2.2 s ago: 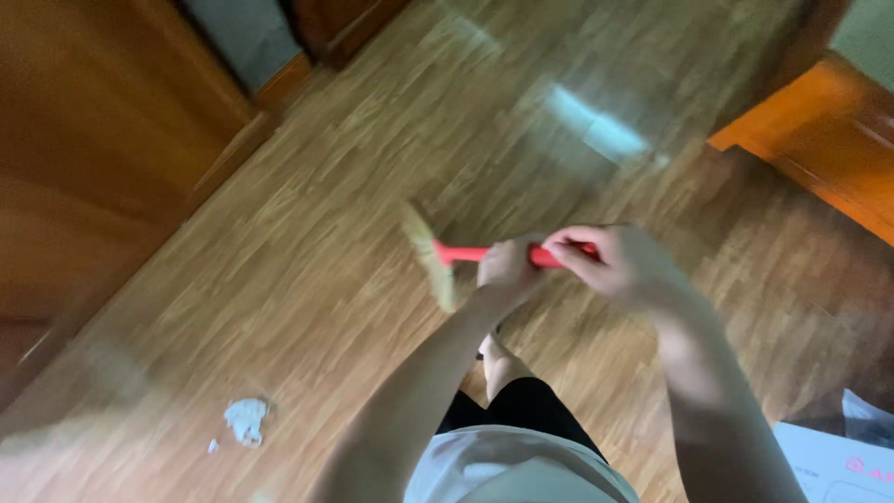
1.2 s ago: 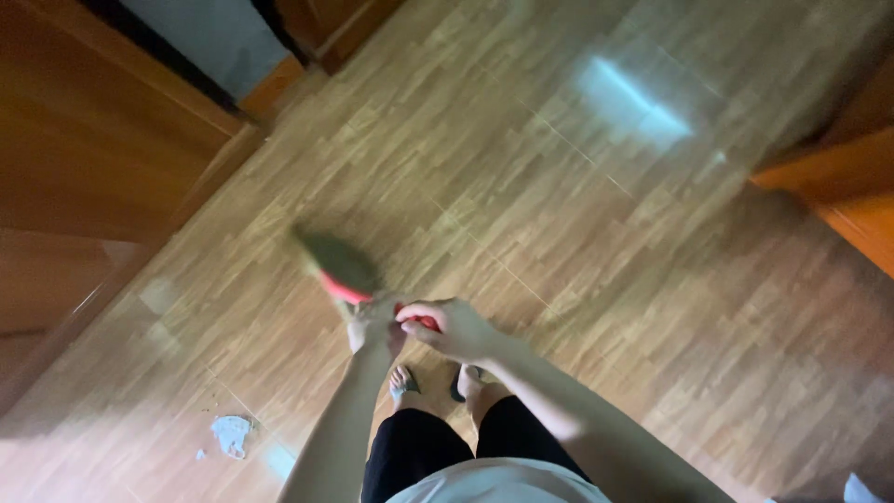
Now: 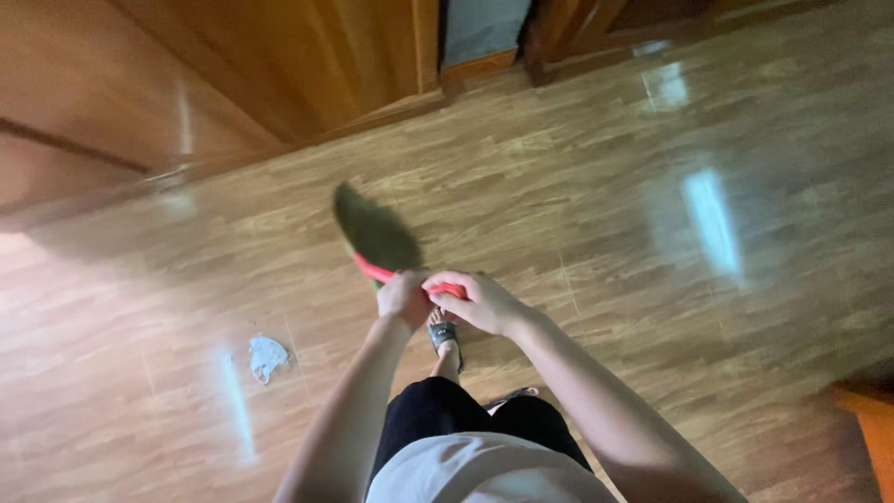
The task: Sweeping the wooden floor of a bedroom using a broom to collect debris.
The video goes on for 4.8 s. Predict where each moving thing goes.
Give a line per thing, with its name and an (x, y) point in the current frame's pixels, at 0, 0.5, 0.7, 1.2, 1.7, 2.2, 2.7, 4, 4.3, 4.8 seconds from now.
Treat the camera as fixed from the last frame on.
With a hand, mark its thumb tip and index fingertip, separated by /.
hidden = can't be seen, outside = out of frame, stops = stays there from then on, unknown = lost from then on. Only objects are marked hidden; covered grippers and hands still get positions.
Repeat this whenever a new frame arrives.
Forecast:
straw broom with red handle: (373, 268) (384, 194) (495, 124) (399, 97) (271, 90) (276, 105) outside outside outside outside
left hand: (433, 285)/(436, 290) (503, 197)/(502, 176) (597, 158)/(596, 132) (454, 137)/(454, 130) (367, 83)/(355, 71) (310, 124)/(315, 121) (104, 241)/(89, 230) outside outside outside
right hand: (436, 298)/(428, 287) (548, 140)/(529, 157) (609, 95)/(598, 114) (445, 103)/(440, 100) (355, 10)/(354, 30) (230, 99)/(246, 100) (6, 233)/(11, 232) outside outside outside

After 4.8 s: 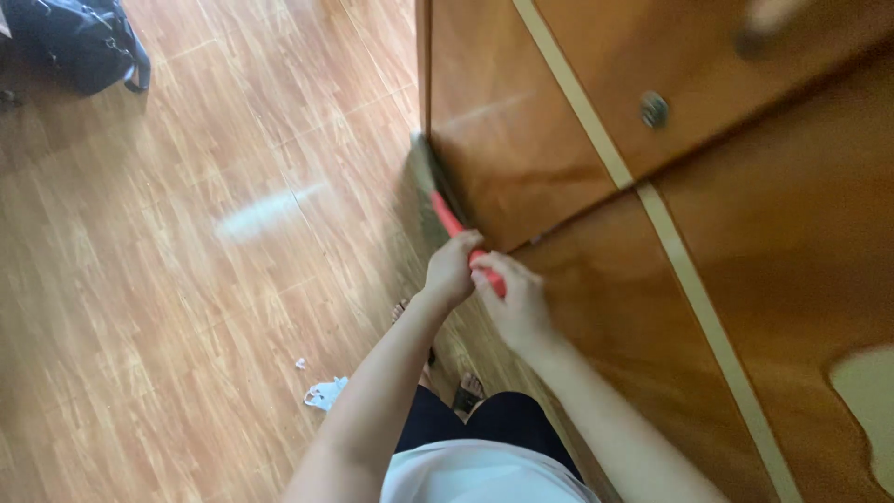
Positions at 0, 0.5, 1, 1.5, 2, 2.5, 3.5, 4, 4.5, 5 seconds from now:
straw broom with red handle: (446, 214) (342, 123) (362, 175) (137, 246) outside outside outside outside outside outside
left hand: (479, 263)/(478, 245) (416, 170)/(416, 154) (396, 214)/(393, 205) (244, 246)/(245, 246) outside outside outside outside outside outside
right hand: (476, 275)/(477, 264) (402, 165)/(399, 158) (356, 203)/(353, 201) (237, 296)/(216, 280) outside outside outside outside outside outside

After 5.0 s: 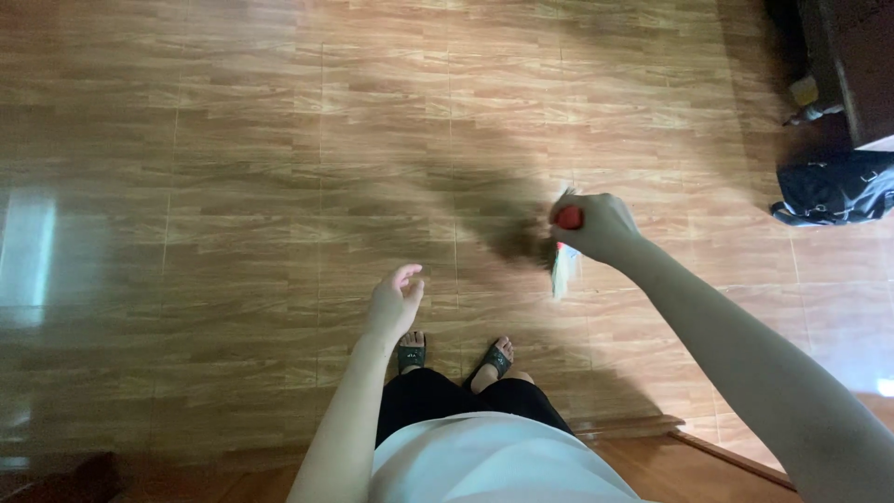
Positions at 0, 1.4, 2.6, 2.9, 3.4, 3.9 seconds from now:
straw broom with red handle: (564, 235) (468, 231) outside (57, 320) (353, 139) (101, 93)
left hand: (421, 282)/(418, 267) (383, 294)/(369, 280) (99, 428)/(65, 426) (106, 398)/(101, 392) (207, 246)/(202, 235) (210, 200)/(189, 188)
right hand: (554, 232)/(558, 221) (501, 208)/(498, 196) (118, 402)/(91, 402) (147, 290)/(131, 278) (335, 119)/(336, 108) (94, 125)/(85, 112)

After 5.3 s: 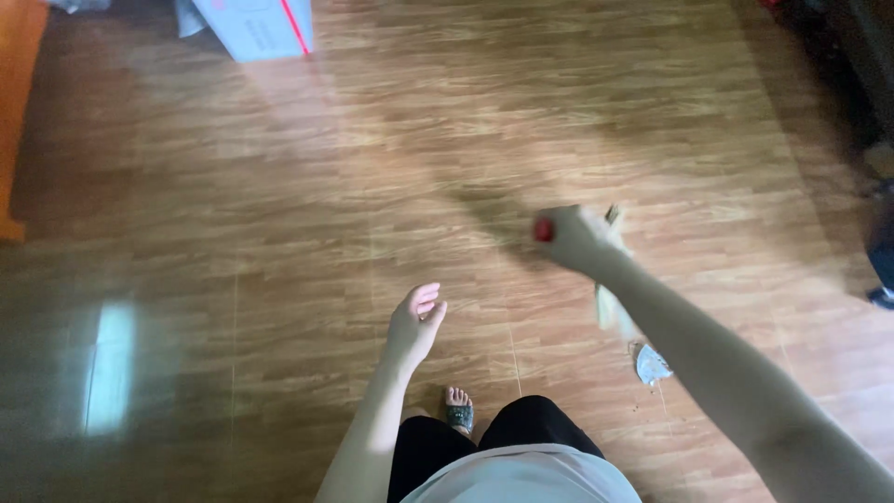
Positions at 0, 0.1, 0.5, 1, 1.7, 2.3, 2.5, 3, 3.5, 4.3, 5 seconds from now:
straw broom with red handle: (601, 265) (601, 252) (421, 188) (489, 107) (632, 75) (416, 100) (494, 98) (708, 62) outside outside outside
left hand: (444, 305)/(434, 288) (469, 296)/(456, 272) (463, 210)/(451, 188) (459, 134)/(449, 136) (550, 92)/(539, 70) (470, 129)/(454, 120) (527, 136)/(524, 128) (677, 94)/(682, 87) (504, 7)/(513, 7) outside/(638, 10) outside
right hand: (534, 246)/(544, 236) (512, 255)/(517, 240) (480, 203)/(477, 191) (535, 130)/(532, 117) (584, 47)/(594, 46) (489, 93)/(483, 100) (538, 86)/(534, 93) (677, 57)/(685, 71) outside outside outside

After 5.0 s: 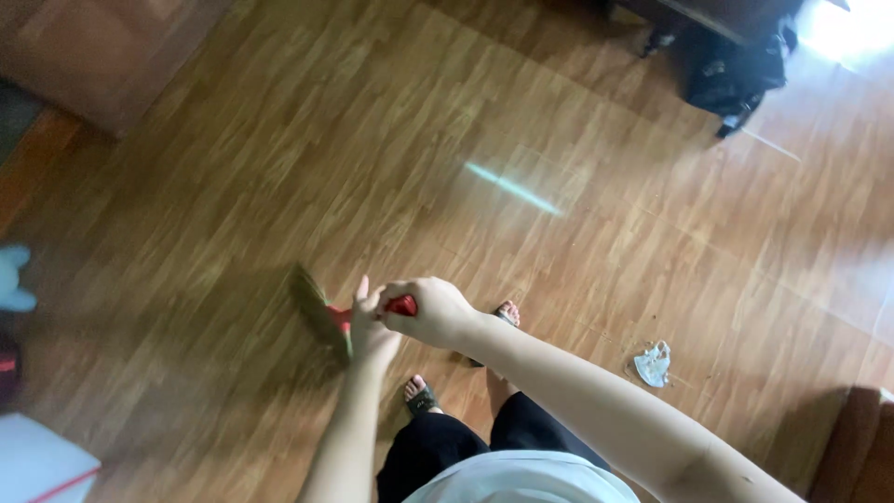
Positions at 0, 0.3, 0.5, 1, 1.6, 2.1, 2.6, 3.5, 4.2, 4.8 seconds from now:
straw broom with red handle: (342, 317) (523, 206) (647, 166) (679, 60) (635, 48) outside outside outside outside outside
left hand: (397, 301)/(375, 276) (551, 229)/(562, 227) (628, 189)/(645, 205) (640, 100)/(654, 90) (646, 87)/(651, 95) outside (673, 7)/(673, 1) (869, 1)/outside outside outside
right hand: (386, 321)/(380, 307) (555, 239)/(554, 227) (630, 214)/(634, 199) (670, 103)/(680, 81) (664, 55)/(667, 50) outside outside outside outside outside

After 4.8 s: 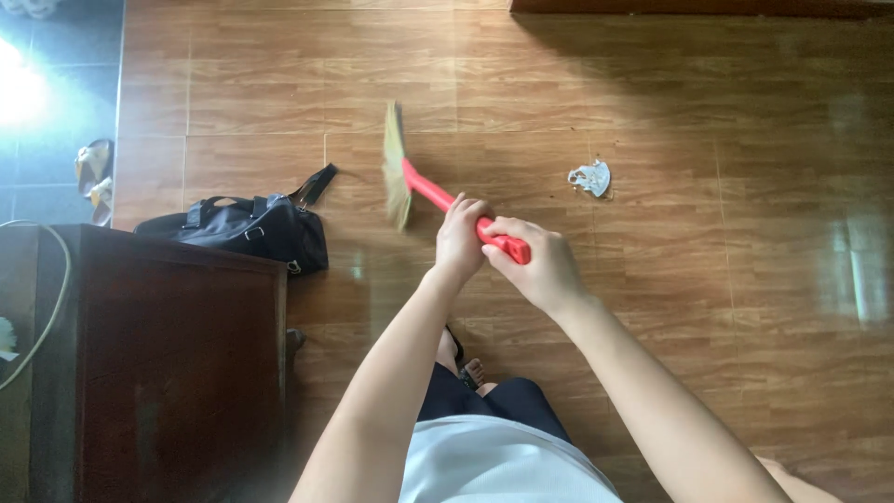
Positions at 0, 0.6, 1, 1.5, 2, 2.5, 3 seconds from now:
straw broom with red handle: (427, 189) (370, 229) (378, 145) (350, 175) (537, 103) (606, 286) (503, 135)
left hand: (492, 237)/(491, 220) (471, 245)/(466, 224) (447, 173)/(445, 159) (424, 209)/(425, 192) (591, 183)/(593, 162) (589, 305)/(587, 306) (539, 207)/(543, 198)
right hand: (487, 249)/(489, 228) (479, 260)/(472, 249) (431, 171)/(428, 158) (421, 192)/(412, 175) (597, 135)/(607, 131) (605, 261)/(602, 264) (558, 193)/(550, 193)

